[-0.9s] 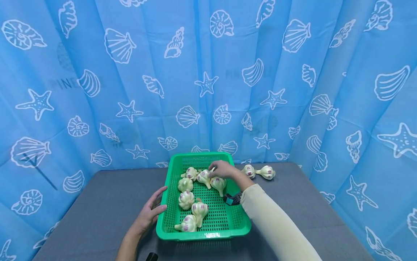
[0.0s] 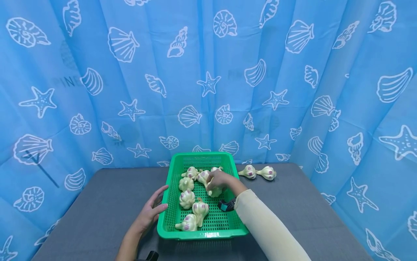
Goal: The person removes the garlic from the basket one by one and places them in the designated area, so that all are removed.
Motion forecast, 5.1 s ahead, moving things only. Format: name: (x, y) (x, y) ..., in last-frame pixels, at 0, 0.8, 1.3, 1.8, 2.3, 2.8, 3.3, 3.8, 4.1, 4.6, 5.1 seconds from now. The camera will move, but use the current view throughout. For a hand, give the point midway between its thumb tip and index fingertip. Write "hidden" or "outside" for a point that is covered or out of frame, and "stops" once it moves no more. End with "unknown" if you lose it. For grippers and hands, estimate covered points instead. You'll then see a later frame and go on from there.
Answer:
white garlic bulb: (214, 191) (211, 192) (210, 191) (211, 188) (215, 183) (220, 179) (228, 176) (238, 175) (243, 175) (250, 177) (254, 180)
right hand: (211, 186) (211, 190) (211, 189) (213, 186) (217, 181) (221, 176) (231, 173) (243, 172) (248, 173) (256, 175) (260, 178)

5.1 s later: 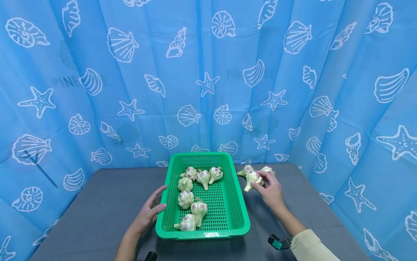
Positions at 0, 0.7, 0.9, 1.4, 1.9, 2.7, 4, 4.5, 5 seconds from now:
right hand: (258, 178) (256, 179) (256, 178) (255, 181) (255, 182) (255, 182) (249, 160) (241, 154) (227, 151)

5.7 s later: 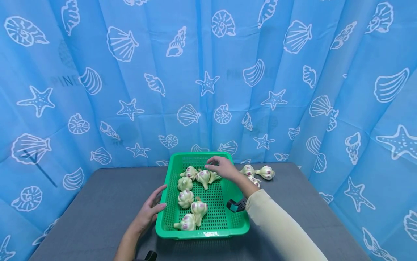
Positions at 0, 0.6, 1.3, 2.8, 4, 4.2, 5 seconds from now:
white garlic bulb: (199, 210) (199, 210) (199, 210) (198, 210) (204, 191) (206, 188) (216, 172)
right hand: (210, 166) (201, 184) (197, 198) (199, 204) (209, 186) (211, 184) (223, 171)

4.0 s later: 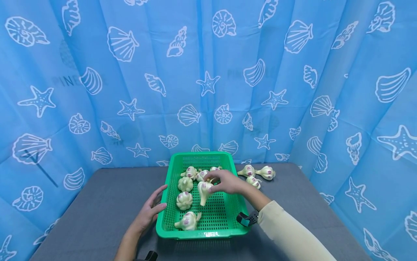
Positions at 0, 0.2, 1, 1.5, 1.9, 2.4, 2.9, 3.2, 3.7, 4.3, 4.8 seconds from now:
white garlic bulb: (205, 191) (206, 189) (217, 173) (233, 167) (245, 168) (255, 171) (260, 180) (261, 188) (266, 191) (271, 187) (271, 185)
right hand: (209, 186) (211, 184) (223, 171) (241, 166) (252, 167) (263, 171) (268, 180) (269, 186) (273, 189) (279, 185) (279, 184)

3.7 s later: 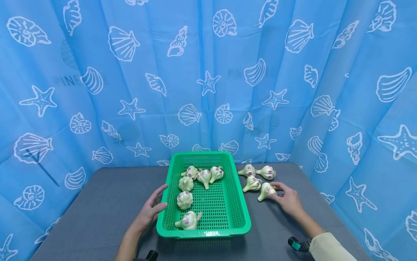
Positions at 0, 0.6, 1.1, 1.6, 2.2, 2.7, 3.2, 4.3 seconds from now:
white garlic bulb: (267, 191) (271, 186) stops
right hand: (274, 189) (279, 184) (279, 184) (280, 184) (280, 184) (279, 183) (279, 179) (272, 168)

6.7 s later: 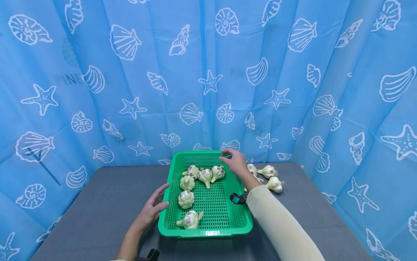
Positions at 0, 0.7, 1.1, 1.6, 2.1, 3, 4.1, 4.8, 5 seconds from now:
right hand: (224, 155) (211, 162) (204, 166) (194, 173) (189, 178) (190, 186) (190, 182) (192, 174) (193, 174)

